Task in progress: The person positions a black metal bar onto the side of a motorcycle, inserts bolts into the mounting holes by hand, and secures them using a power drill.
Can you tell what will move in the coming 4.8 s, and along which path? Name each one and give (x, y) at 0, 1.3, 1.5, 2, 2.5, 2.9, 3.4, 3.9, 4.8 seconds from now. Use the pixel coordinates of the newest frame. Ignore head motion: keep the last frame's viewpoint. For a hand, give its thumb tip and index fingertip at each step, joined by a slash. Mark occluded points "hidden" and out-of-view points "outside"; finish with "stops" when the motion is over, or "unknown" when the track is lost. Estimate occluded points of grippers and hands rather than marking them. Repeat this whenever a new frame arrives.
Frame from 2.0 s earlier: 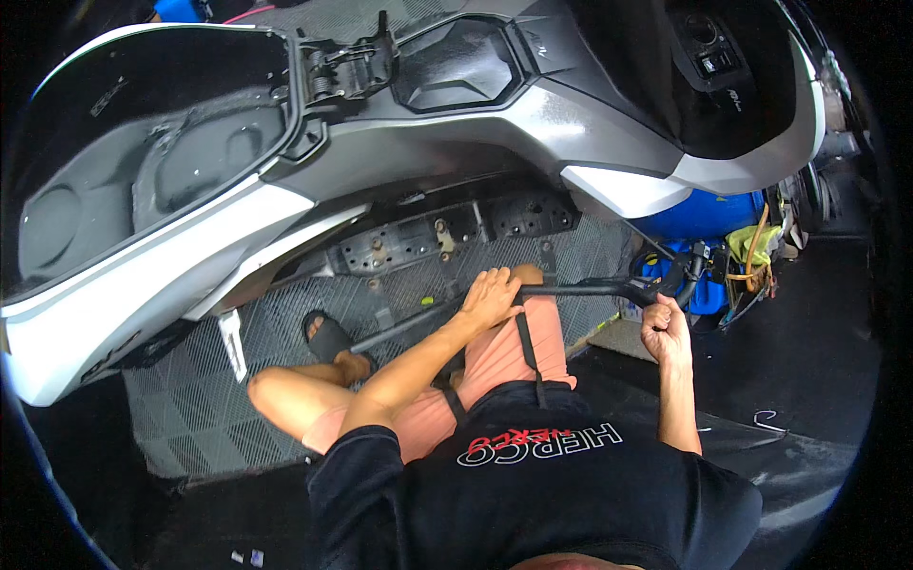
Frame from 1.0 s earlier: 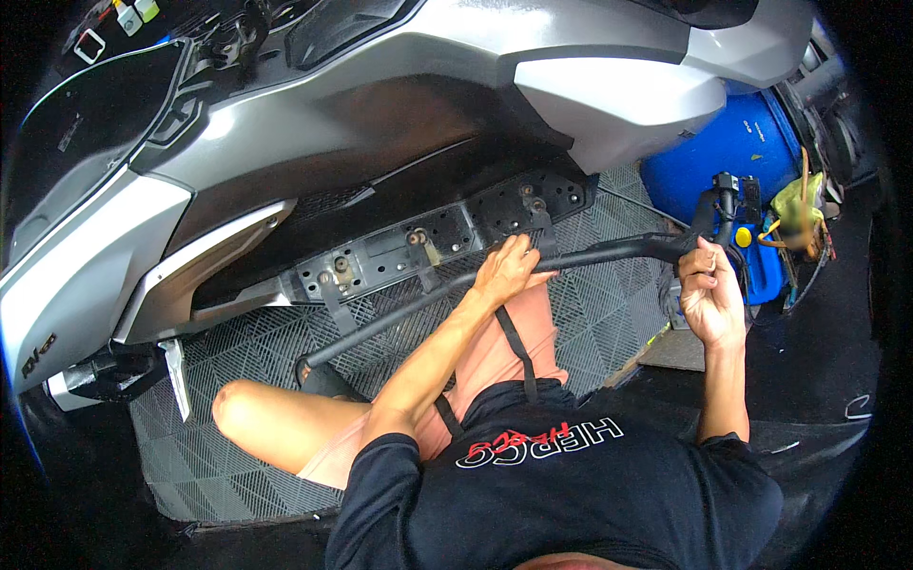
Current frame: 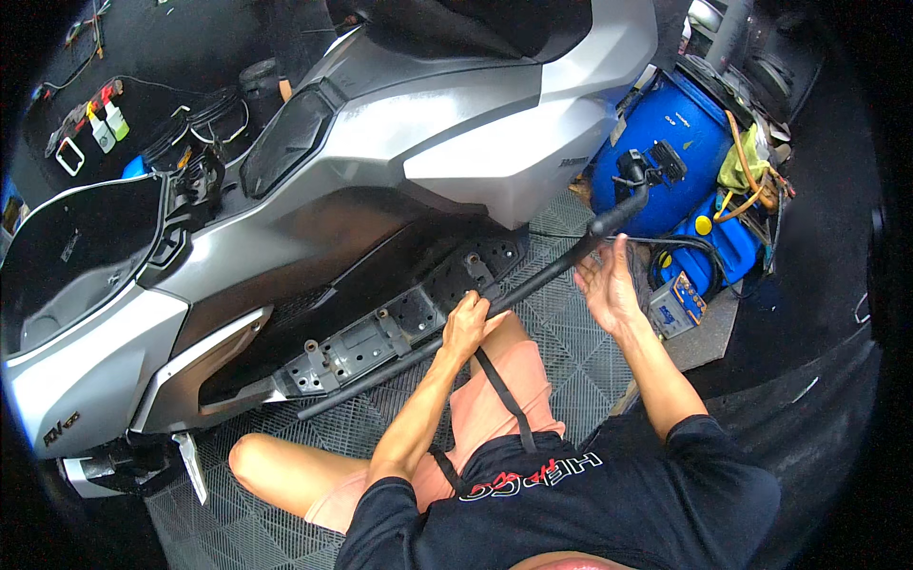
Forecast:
black metal crash bar: (502, 304) (491, 305) (491, 303) (494, 302) (493, 304) (499, 306) (522, 307) (511, 306) (501, 306)
small silver bolt: hidden hidden hidden hidden hidden (421, 339) (468, 267) stops
left hand: (504, 316)/(482, 314) (502, 312)/(476, 304) (482, 306)/(467, 302) (433, 358)/(434, 365) (396, 370)/(400, 369) (428, 331)/(425, 330) (463, 271)/(465, 268) (468, 263)/(462, 262) (468, 265)/(464, 258)
right hand: (622, 236)/(587, 238) (618, 201)/(596, 186) (619, 202)/(602, 187) (613, 197)/(591, 183) (611, 197)/(589, 182) (629, 196)/(608, 196) (628, 198)/(617, 200) (620, 202)/(611, 206) (612, 202)/(607, 207)

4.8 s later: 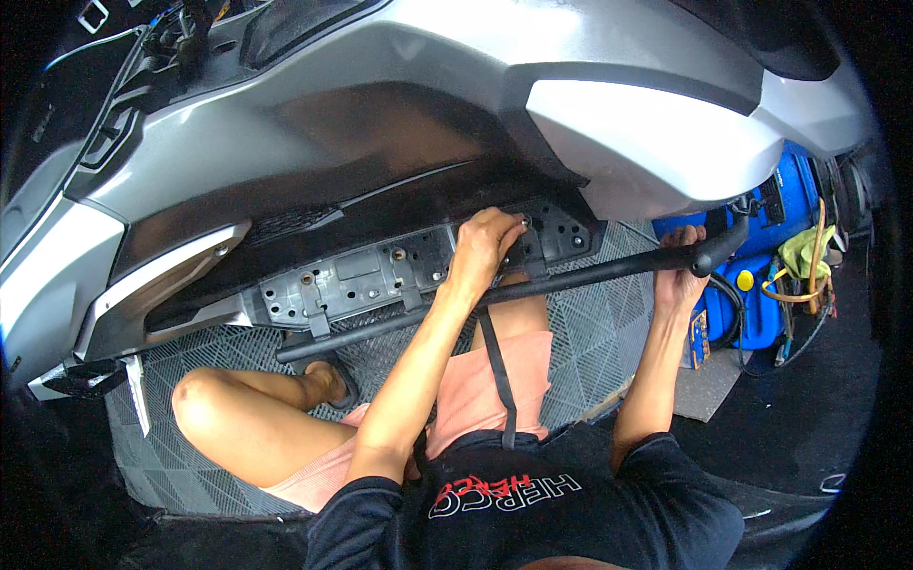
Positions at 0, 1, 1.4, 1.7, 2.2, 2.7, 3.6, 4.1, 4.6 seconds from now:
right hand: (710, 238)/(701, 238) (719, 245)/(699, 230) (720, 243)/(696, 235) (714, 249)/(695, 224) (711, 249)/(688, 229) (712, 249)/(688, 227) (717, 237)/(703, 208) (717, 239)/(703, 209) (711, 235)/(694, 210)

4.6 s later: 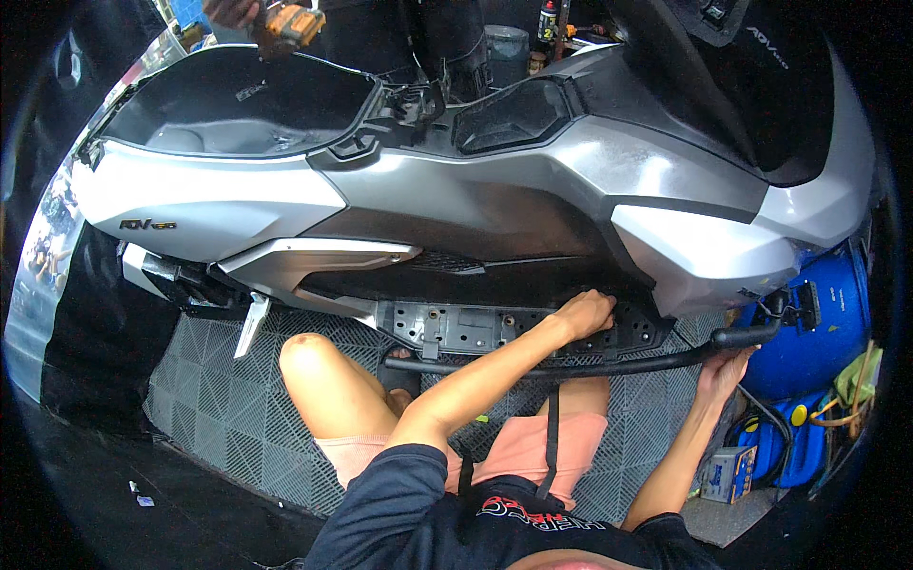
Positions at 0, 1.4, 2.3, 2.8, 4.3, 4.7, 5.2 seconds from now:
black metal crash bar: (613, 369) (599, 368) (606, 364) (606, 352) (606, 369) (607, 368) (614, 368)
orange cordless drill: (290, 26) (290, 26) (248, 69) (219, 56) (459, 428) (465, 426) (452, 436)
left hand: (607, 319)/(602, 310) (530, 327)/(545, 321) (232, 93)/(229, 47) (214, 92)/(196, 18) (444, 439)/(445, 415) (456, 443)/(452, 413) (450, 396)/(445, 391)
right hand: (755, 348)/(746, 327) (747, 346)/(736, 321) (745, 334)/(733, 316) (733, 324)/(724, 313) (754, 344)/(743, 315) (759, 343)/(748, 313) (763, 345)/(755, 319)

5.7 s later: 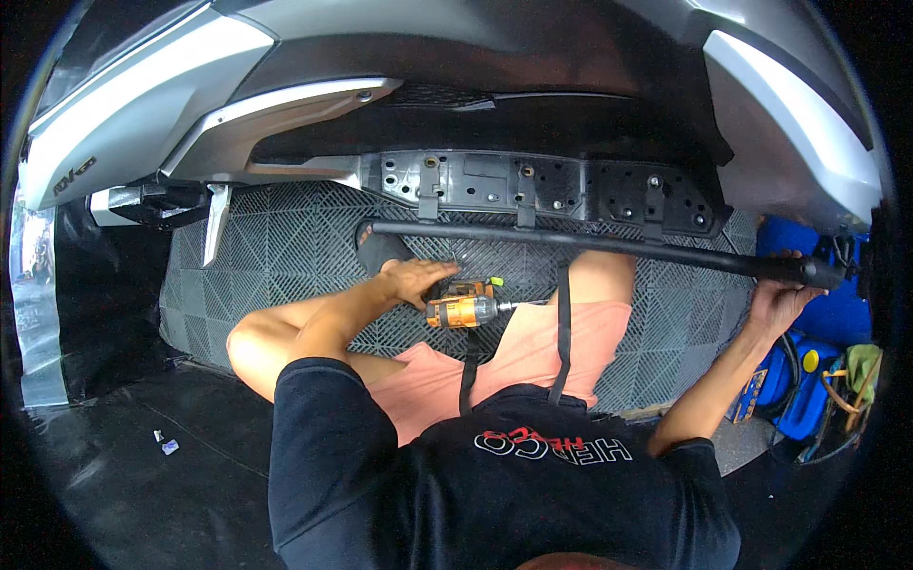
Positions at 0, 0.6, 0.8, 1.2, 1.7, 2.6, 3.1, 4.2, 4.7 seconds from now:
black metal crash bar: (652, 251) (655, 258) (650, 248) (625, 239) (661, 239) (665, 246) (659, 241) (646, 249) (651, 248)
orange cordless drill: (462, 311) (476, 321) (472, 320) (489, 321) (519, 282) (540, 223) (549, 220) (567, 148) (581, 152)
left hand: (426, 295)/(452, 263) (449, 304)/(468, 286) (449, 306)/(465, 288) (487, 328)/(504, 295) (541, 313)/(540, 266) (559, 260)/(559, 226) (572, 257)/(571, 232) (574, 196)/(573, 184) (576, 197)/(575, 190)
right hand: (820, 299)/(807, 264) (817, 307)/(803, 275) (814, 286)/(804, 260) (794, 252)/(785, 234) (795, 251)/(786, 232) (799, 253)/(789, 233) (795, 246)/(784, 225) (817, 296)/(795, 272) (816, 297)/(796, 274)

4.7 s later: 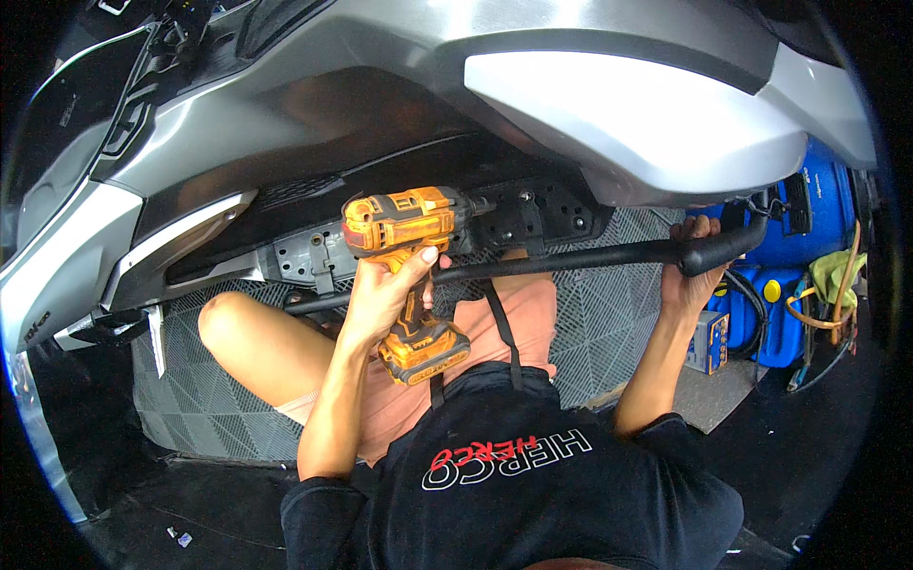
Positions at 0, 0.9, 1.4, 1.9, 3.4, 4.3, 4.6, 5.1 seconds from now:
orange cordless drill: (404, 222) (418, 168) (415, 167) (420, 184) (418, 186) (431, 163) (438, 178) (418, 196)
left hand: (433, 250)/(437, 239) (452, 207)/(447, 208) (450, 205)/(445, 208) (459, 221)/(453, 221) (463, 235)/(452, 226) (470, 215)/(459, 209) (471, 228)/(458, 219) (455, 241)/(448, 229)

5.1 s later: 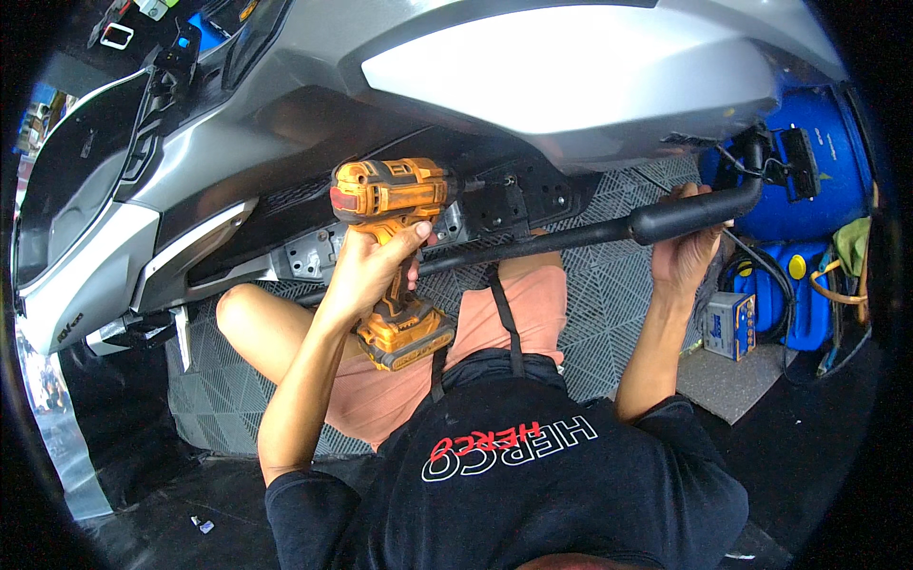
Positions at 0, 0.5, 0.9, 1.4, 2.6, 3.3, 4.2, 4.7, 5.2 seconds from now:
orange cordless drill: (392, 190) (368, 228) (349, 255) (344, 265) (351, 275) (360, 276) (360, 320) (418, 391) (519, 401)
left hand: (427, 227)/(427, 217) (405, 257)/(406, 241) (387, 282)/(389, 265) (379, 295)/(380, 272) (379, 304)/(381, 287) (386, 304)/(387, 284) (390, 352)/(385, 324) (421, 440)/(379, 356) (398, 495)/(401, 406)
right hand: (727, 228)/(700, 190) (727, 246)/(696, 203) (731, 253)/(696, 208) (731, 265)/(689, 213) (705, 269)/(666, 223) (701, 269)/(659, 212) (588, 299)/(578, 281) (438, 462)/(419, 367) (458, 445)/(497, 362)

